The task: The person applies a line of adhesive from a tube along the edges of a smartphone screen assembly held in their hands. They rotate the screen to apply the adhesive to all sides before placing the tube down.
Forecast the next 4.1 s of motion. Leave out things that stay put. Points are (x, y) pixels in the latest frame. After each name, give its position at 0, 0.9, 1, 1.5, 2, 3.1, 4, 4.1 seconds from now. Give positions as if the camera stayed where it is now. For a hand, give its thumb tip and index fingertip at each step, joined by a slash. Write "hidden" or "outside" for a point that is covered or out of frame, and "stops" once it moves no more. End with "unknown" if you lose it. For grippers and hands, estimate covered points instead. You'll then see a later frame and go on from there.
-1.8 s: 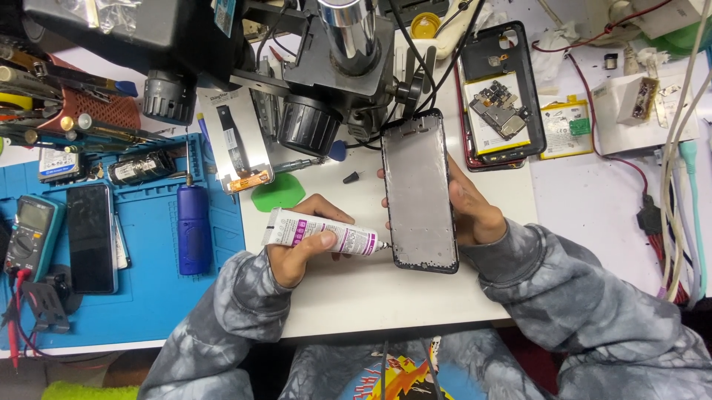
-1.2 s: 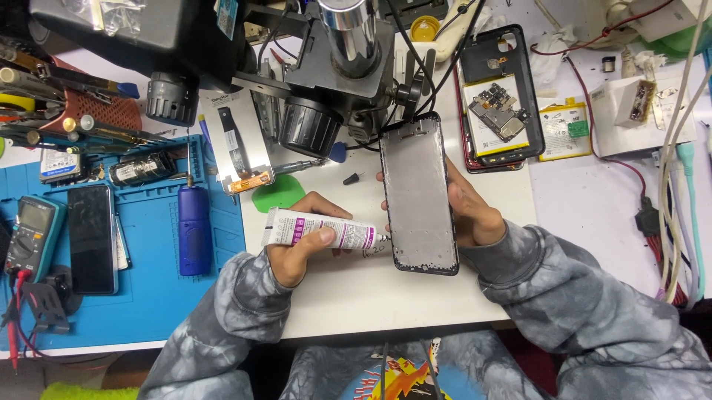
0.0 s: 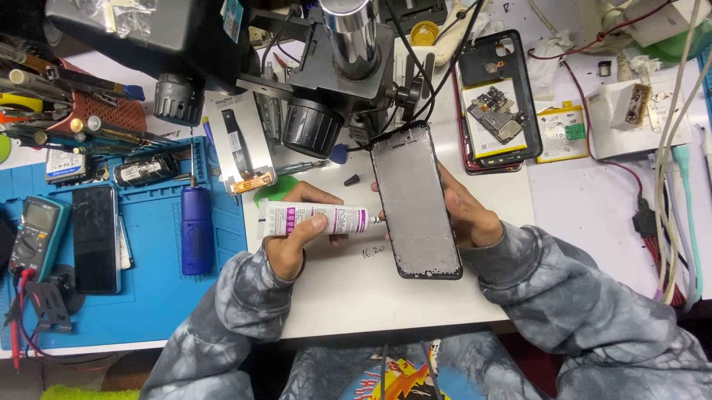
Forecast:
white and purple adhesive tube: (316, 219) (289, 187) (286, 182) (278, 178) (278, 178) (277, 183) (276, 189) (279, 189)
black-edged grey smartphone frame: (416, 201) (416, 200) (410, 203) (387, 220) (376, 245) (367, 259) stops
small black tube cap: (352, 180) (352, 180) (352, 180) (352, 180) (352, 180) (352, 180) (365, 207) (371, 215)
left hand: (323, 218)/(336, 203) (291, 183)/(307, 176) (283, 174)/(303, 172) (267, 167)/(295, 166) (271, 168)/(297, 169) (267, 172)/(290, 166) (260, 179)/(292, 174) (259, 179)/(294, 176)
right hand: (446, 197)/(401, 154) (445, 184)/(398, 154) (436, 182)/(394, 155) (420, 180)/(372, 183) (412, 205)/(368, 206) (381, 228)/(374, 206) (367, 216)/(361, 203) (373, 227)/(365, 213)

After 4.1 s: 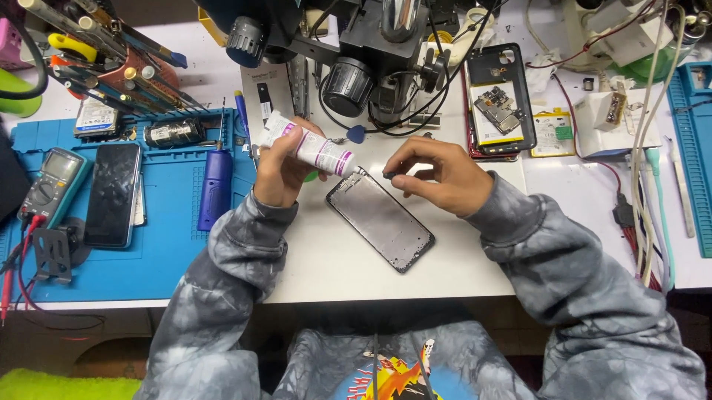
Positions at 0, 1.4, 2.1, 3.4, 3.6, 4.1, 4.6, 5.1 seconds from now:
white and purple adhesive tube: (308, 146) (336, 163) (336, 162) (337, 161) (337, 159) (338, 159) (340, 152) (350, 157)
small black tube cap: (389, 174) (411, 175) (411, 174) (412, 172) (412, 171) (413, 169) (415, 162) (411, 163)
left hand: (294, 132)/(322, 138) (316, 142)/(345, 151) (317, 143)/(346, 152) (315, 141)/(344, 150) (315, 141)/(344, 149) (318, 142)/(345, 150) (322, 138)/(348, 141) (333, 149)/(356, 144)
right hand: (392, 181)/(386, 170) (408, 182)/(413, 168) (409, 182)/(414, 169) (409, 179)/(414, 166) (409, 178)/(414, 166) (410, 175)/(416, 163) (410, 169)/(421, 158) (409, 170)/(417, 159)

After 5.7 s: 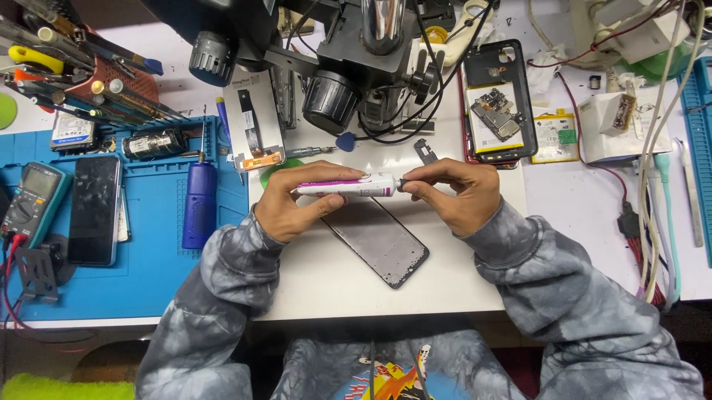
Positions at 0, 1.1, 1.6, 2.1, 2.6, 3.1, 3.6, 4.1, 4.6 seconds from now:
left hand: (346, 196)/(355, 171) (350, 198)/(357, 172) (349, 200)/(354, 178) (349, 202)/(356, 179) (348, 202)/(358, 180) (347, 207)/(357, 183) (347, 213)/(358, 178) (351, 212)/(361, 177) (352, 197)/(364, 168)
right hand: (405, 186)/(407, 177) (402, 184)/(398, 178) (403, 189)/(397, 182) (401, 194)/(397, 186) (401, 194)/(396, 187) (401, 194)/(396, 187) (402, 196)/(396, 188) (405, 193)/(402, 185) (408, 186)/(405, 179)

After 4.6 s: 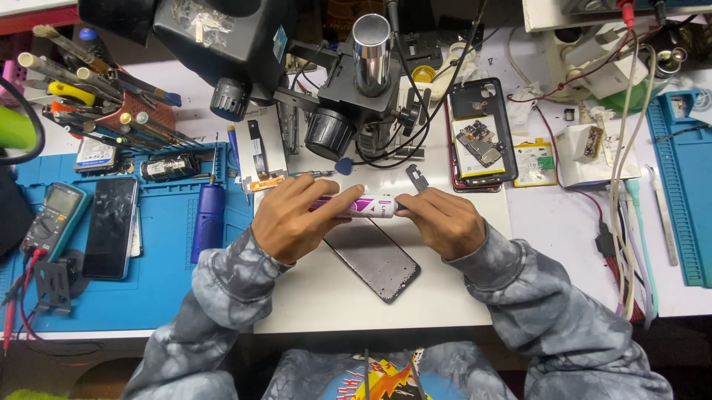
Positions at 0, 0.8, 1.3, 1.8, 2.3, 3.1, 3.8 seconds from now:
white and purple adhesive tube: (350, 207) (349, 213) (349, 211) (356, 218) (352, 214) (355, 236) (234, 219)
small black tube cap: (399, 206) (396, 213) (396, 209) (391, 217) (395, 213) (391, 228) (258, 189)
left hand: (348, 216)/(359, 190) (345, 212)/(333, 219) (354, 228)/(335, 201) (351, 214)/(352, 224) (366, 226)/(352, 200) (364, 251)/(351, 227) (251, 225)/(232, 209)
right hand: (398, 207)/(395, 200) (397, 217)/(393, 212) (398, 211)/(392, 204) (392, 219)/(388, 216) (397, 215)/(391, 211) (389, 230)/(390, 232) (397, 222)/(403, 223)

